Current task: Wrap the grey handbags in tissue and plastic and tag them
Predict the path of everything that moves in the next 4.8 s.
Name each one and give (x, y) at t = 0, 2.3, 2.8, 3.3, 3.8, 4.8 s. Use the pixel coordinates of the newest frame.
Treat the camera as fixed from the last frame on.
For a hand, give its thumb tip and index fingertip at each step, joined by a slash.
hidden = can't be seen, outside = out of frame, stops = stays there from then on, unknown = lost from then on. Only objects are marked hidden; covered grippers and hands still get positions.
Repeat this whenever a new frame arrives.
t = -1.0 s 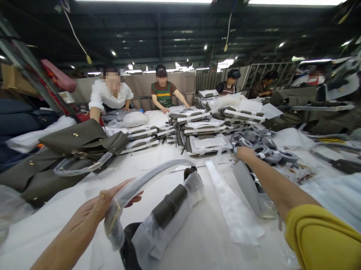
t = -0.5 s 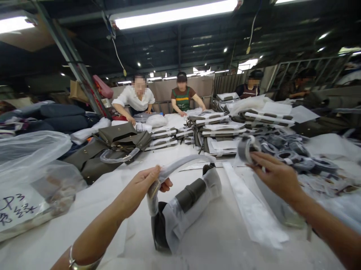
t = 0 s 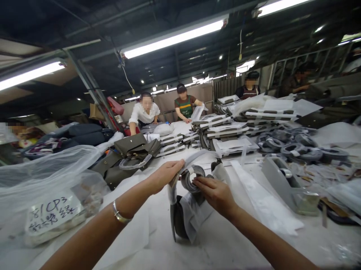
grey handbag wrapped in tissue and plastic: (193, 204) (204, 191) (198, 191) (196, 192) (198, 198) (198, 197)
coiled grey shoulder strap: (192, 178) (195, 170) (195, 170) (195, 170) (199, 174) (197, 172)
small brown paper strip: hidden (258, 212) (235, 215) (227, 202) (203, 172) (191, 165)
left hand: (187, 161)/(189, 171) (189, 162)/(191, 165) (190, 162)/(191, 171) (190, 162)/(192, 171) (201, 171)/(202, 175) (199, 172)/(186, 158)
right hand: (202, 186)/(193, 181) (282, 229)/(270, 216) (244, 221)/(243, 221) (228, 205)/(225, 204) (206, 176)/(204, 181) (205, 173)/(201, 180)

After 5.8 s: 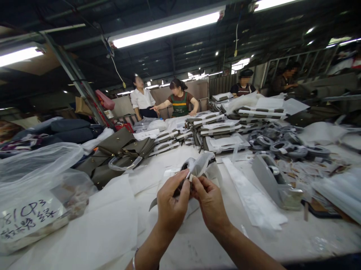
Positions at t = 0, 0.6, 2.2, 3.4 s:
left hand: (187, 182)/(189, 173) (186, 187)/(191, 177) (189, 178)/(179, 170) (192, 183)/(187, 173)
right hand: (193, 178)/(189, 183) (193, 179)/(192, 187) (300, 183)/(296, 186) (195, 179)/(197, 188)

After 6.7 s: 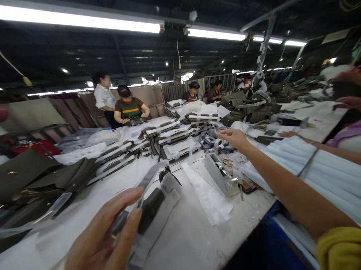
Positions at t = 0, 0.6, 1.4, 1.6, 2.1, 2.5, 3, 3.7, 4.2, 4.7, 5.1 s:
brown hang tag in clear sleeve with string: (221, 144) (172, 214) (175, 252) (164, 236) (164, 256) (173, 226) (174, 229) outside outside outside outside
right hand: (217, 135)/(217, 136) (191, 184)/(184, 174) (182, 224)/(174, 207) (183, 221)/(172, 213) (170, 246)/(167, 208) (187, 221)/(177, 211) (205, 209)/(189, 199) (181, 261)/(166, 251) outside/(165, 265) (183, 269)/(174, 267) (212, 238)/(206, 237)

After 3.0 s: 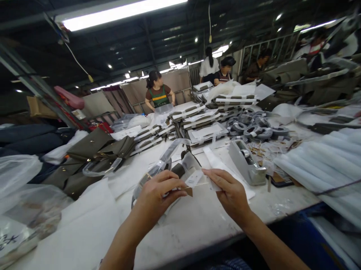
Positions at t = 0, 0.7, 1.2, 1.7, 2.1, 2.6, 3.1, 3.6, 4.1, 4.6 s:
brown hang tag in clear sleeve with string: (188, 189) (180, 221) (168, 246) (187, 223) (204, 224) (211, 256) outside outside (208, 254) outside
left hand: (185, 192)/(188, 189) (162, 204)/(164, 206) (153, 215)/(158, 214) unknown
right hand: (219, 184)/(204, 171) (193, 212)/(182, 202) (190, 232)/(181, 210) (194, 217)/(188, 215) (221, 204)/(215, 202) (231, 232)/(225, 223) (251, 252)/(234, 211) (232, 244)/(224, 215) (215, 241)/(205, 232) (198, 243)/(193, 232)

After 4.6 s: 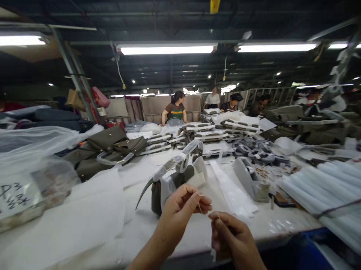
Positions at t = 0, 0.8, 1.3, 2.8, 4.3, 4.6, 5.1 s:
coiled grey shoulder strap: (181, 164) (181, 164) (181, 164) (171, 163) hidden hidden hidden
brown hang tag in clear sleeve with string: (215, 241) (173, 183) (172, 183) (146, 174) (172, 188) (174, 189) (175, 190)
left hand: (201, 195)/(202, 202) (165, 171)/(168, 166) (144, 163)/(148, 160) (139, 173)/(133, 163) (160, 191)/(163, 188) (160, 192)/(162, 190) (161, 195)/(163, 192)
right hand: (213, 217)/(205, 215) (164, 169)/(164, 177) (170, 187)/(169, 182) (160, 174)/(158, 162) (166, 189)/(166, 186) (168, 189)/(167, 184) (168, 190)/(169, 185)

